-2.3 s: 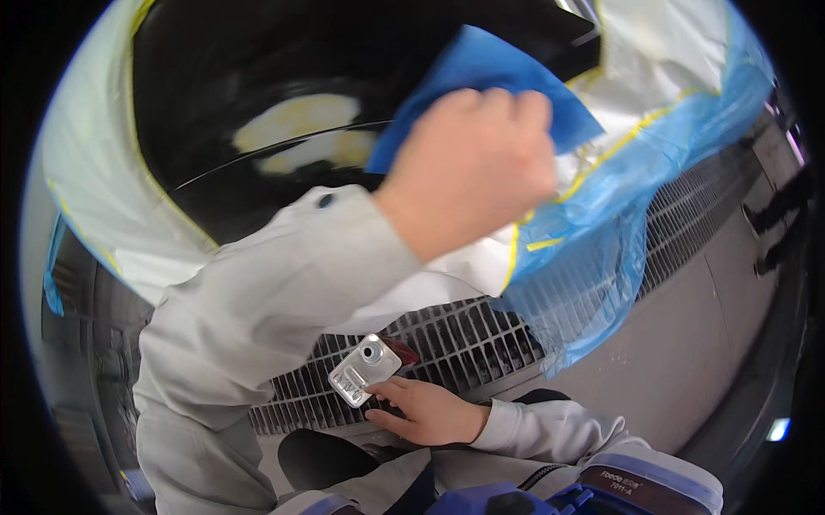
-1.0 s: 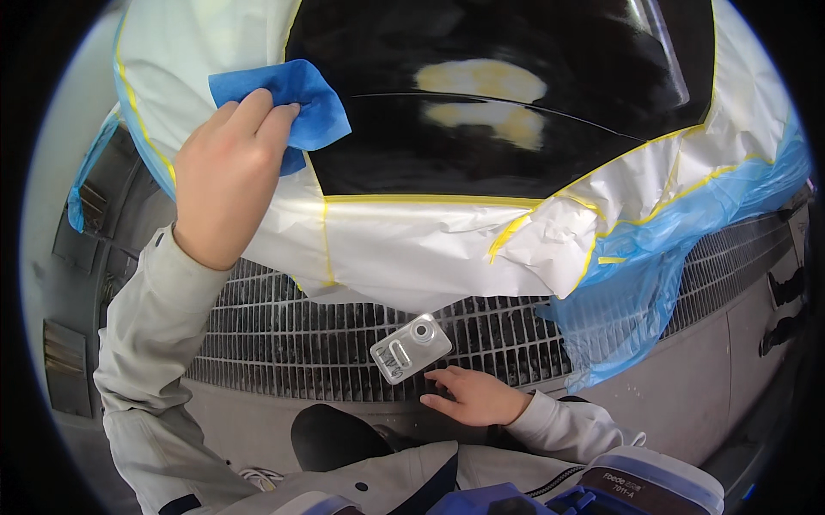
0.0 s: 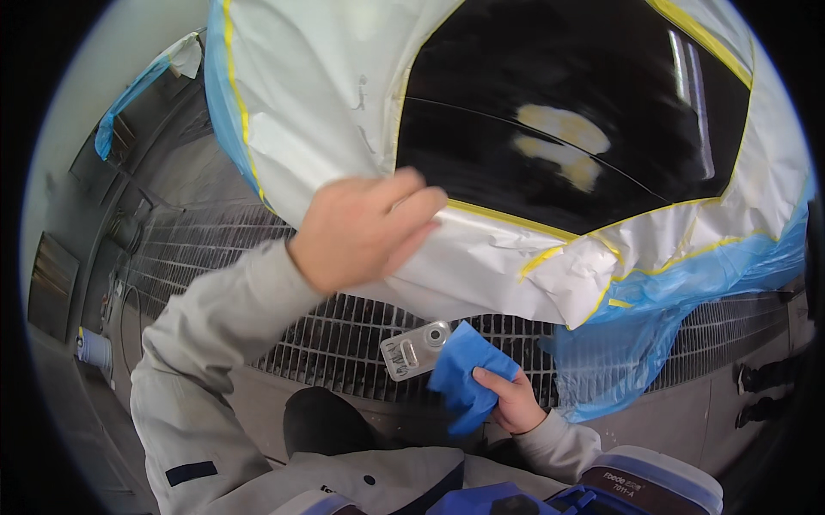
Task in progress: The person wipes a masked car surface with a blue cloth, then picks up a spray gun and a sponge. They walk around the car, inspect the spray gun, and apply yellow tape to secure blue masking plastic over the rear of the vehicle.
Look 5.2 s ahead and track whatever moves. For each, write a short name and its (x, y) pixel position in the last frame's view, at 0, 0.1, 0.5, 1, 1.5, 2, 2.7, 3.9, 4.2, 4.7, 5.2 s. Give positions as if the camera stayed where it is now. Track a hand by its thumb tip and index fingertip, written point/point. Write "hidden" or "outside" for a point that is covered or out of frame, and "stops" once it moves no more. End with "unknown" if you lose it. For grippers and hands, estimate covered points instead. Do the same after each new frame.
blue wiping cloth: (469, 373) (471, 369) (468, 368) (467, 366) (466, 367) (468, 370) (469, 359) (458, 364) (452, 382) (473, 379) (470, 382)
left hand: (424, 235)/(430, 210) (419, 202)/(421, 190) (399, 176)/(411, 166) (386, 167)/(403, 150) (412, 182)/(428, 164) (388, 165)/(407, 139) (441, 262)/(454, 239) (446, 362)/(448, 346) (445, 370)/(444, 353) (452, 377)/(452, 362) (451, 384)/(446, 377)
right hand: (475, 373)/(462, 355) (475, 369)/(464, 350) (473, 366)/(463, 352) (471, 364)/(462, 351) (468, 364)/(459, 353) (471, 366)/(462, 357) (477, 355)/(472, 342) (471, 357)/(464, 339) (459, 365)/(468, 364) (467, 363)/(471, 353) (463, 372)/(464, 360)

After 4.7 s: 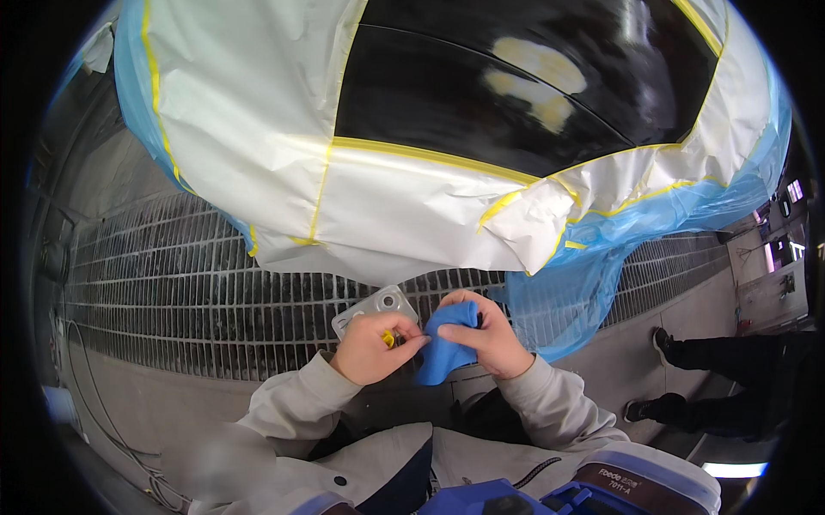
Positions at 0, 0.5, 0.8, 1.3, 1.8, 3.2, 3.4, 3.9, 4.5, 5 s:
blue wiping cloth: (447, 342) (445, 346) (442, 336) (431, 308) (433, 319) (431, 63) (438, 68) (422, 59) (420, 57) (397, 49)
small yellow cap: (389, 339) (388, 342) (383, 337) (377, 325) (391, 342) hidden hidden hidden hidden hidden
left hand: (423, 345)/(419, 328) (424, 352)/(417, 346) (421, 343)/(412, 343) (414, 322)/(403, 327) (427, 345)/(423, 336) (448, 357)/(447, 353) (442, 358)/(442, 353) (436, 360)/(436, 355) stops
right hand: (439, 327)/(440, 315) (437, 338)/(433, 324) (440, 329)/(434, 305) (452, 305)/(456, 298) (442, 337)/(438, 328) (457, 73)/(422, 41) (470, 83)/(434, 48) (443, 66)/(421, 39) (440, 63)/(414, 35) (415, 53)/(389, 32)

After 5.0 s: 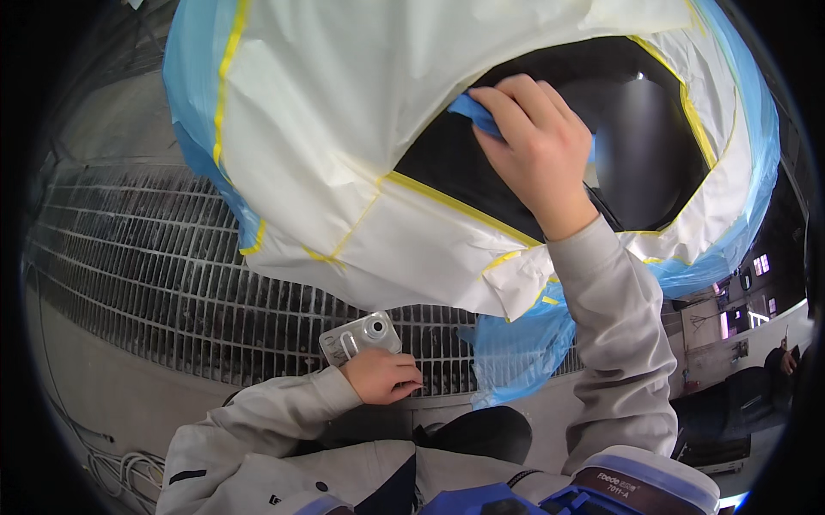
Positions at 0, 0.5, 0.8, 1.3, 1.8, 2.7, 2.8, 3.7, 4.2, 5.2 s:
blue wiping cloth: (478, 113) (477, 113) (499, 128) (608, 229) (469, 359) (419, 362) (418, 360) (608, 303) (471, 139) (538, 239)
small yellow cap: hidden hidden hidden hidden (396, 369) (382, 353) (379, 345) (373, 342) (392, 356) (387, 359)
left hand: (416, 387)/(416, 382) (418, 387)/(418, 384) (416, 386)/(418, 382) (412, 389)/(412, 386) (428, 386)/(429, 352) (417, 359)/(416, 352) (414, 348)/(414, 340) (400, 335)/(398, 321) (417, 350)/(420, 336) (413, 357)/(415, 345)
right hand: (489, 120)/(481, 98) (484, 114)/(480, 98) (509, 132)/(508, 115) (608, 231)/(612, 216) (478, 348)/(476, 340) (440, 373)/(423, 348) (437, 365)/(420, 345) (623, 326)/(616, 290) (461, 173)/(437, 124) (548, 261)/(515, 230)

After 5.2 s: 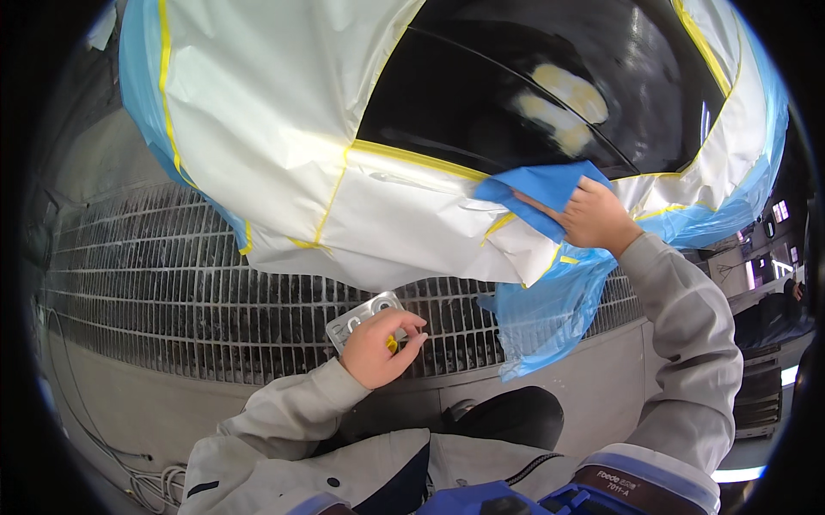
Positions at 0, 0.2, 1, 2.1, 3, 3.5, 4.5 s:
blue wiping cloth: (544, 193) (551, 196) (640, 141) (483, 24) (615, 129) (608, 134) (551, 134)
small yellow cap: (392, 344) (379, 344) (368, 344) (388, 344) (389, 351) (384, 350) (391, 347)
left hand: (419, 339)/(420, 325) (407, 339)/(406, 326) (394, 341)/(394, 328) (416, 344)/(415, 332) (417, 352)/(416, 339) (411, 350)/(411, 340) (419, 347)/(419, 335)
right hand: (559, 217)/(516, 186) (564, 227)/(527, 180) (581, 144)/(635, 123) (434, 85)/(440, 5) (572, 163)/(602, 115) (536, 160)/(585, 118) (525, 167)/(546, 120)

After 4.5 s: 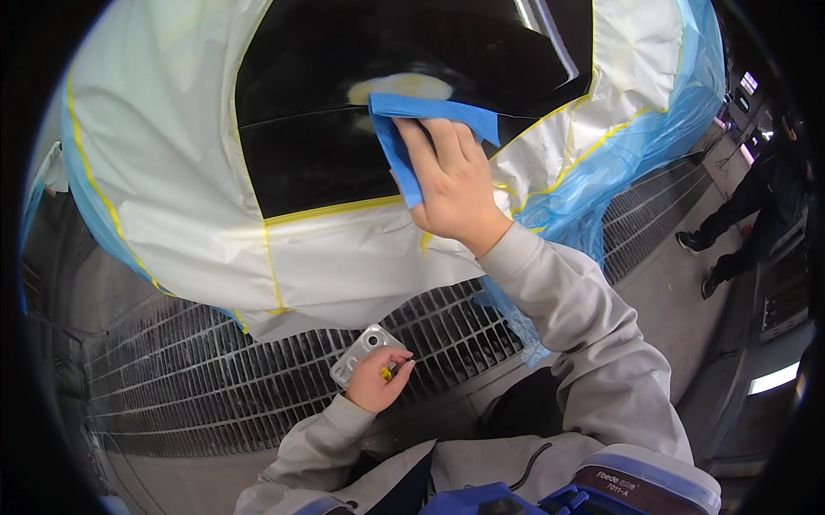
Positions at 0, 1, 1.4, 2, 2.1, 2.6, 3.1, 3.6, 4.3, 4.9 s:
blue wiping cloth: (423, 131) (440, 132) (390, 136) (527, 266) (486, 335) (428, 378) (436, 351) (436, 344) (480, 351) (468, 334)
red and silver metal can: (366, 354) (366, 354) (366, 354) (366, 354) (366, 354) (366, 354) (381, 353) (407, 360) (423, 354) (422, 353)
small yellow cap: (385, 373) (383, 375) (387, 372) (380, 365) (385, 361) (396, 361) (396, 333) (422, 343) (450, 336) (448, 335)
left hand: (411, 366)/(408, 355) (408, 369)/(405, 359) (411, 365)/(409, 354) (382, 353)/(387, 332) (383, 353)/(387, 328) (387, 356)/(391, 332) (384, 392)/(346, 349) (401, 390)/(386, 343) (417, 384)/(407, 338) (414, 380)/(407, 334)
right hand: (416, 173)/(409, 122) (425, 174)/(417, 122) (401, 184)/(381, 134) (542, 262)/(521, 237) (468, 310)/(450, 299) (390, 374)/(399, 351) (396, 336)/(411, 336) (444, 339)/(440, 337) (451, 340)/(456, 341) (469, 330)/(458, 330)

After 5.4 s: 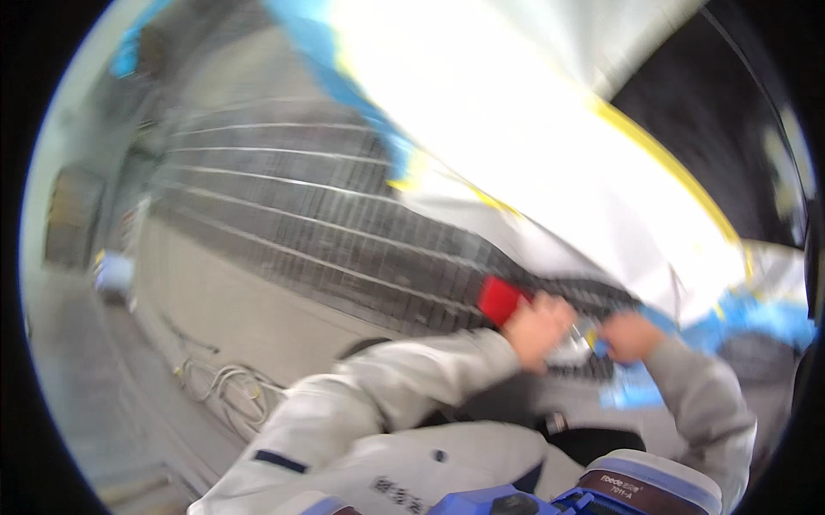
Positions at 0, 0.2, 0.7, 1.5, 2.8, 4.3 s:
blue wiping cloth: (602, 348) (604, 336) (597, 342) (586, 353) (523, 304) (518, 316)
red and silver metal can: (565, 337) (556, 333) (503, 288) (555, 317) (504, 334) (504, 334)
small yellow cap: (592, 337) (593, 334) (589, 326) (583, 313) (557, 293) (557, 293)
left hand: (536, 359)/(565, 318) (535, 359)/(567, 307) (557, 315)/(561, 284) (532, 346)/(551, 290) (521, 273)/(517, 266) (512, 337)/(517, 267)
right hand: (610, 348)/(604, 342) (608, 345)/(606, 336) (587, 309)/(590, 302) (594, 300)/(579, 317) (559, 335)/(572, 281) (600, 431)/(613, 407)

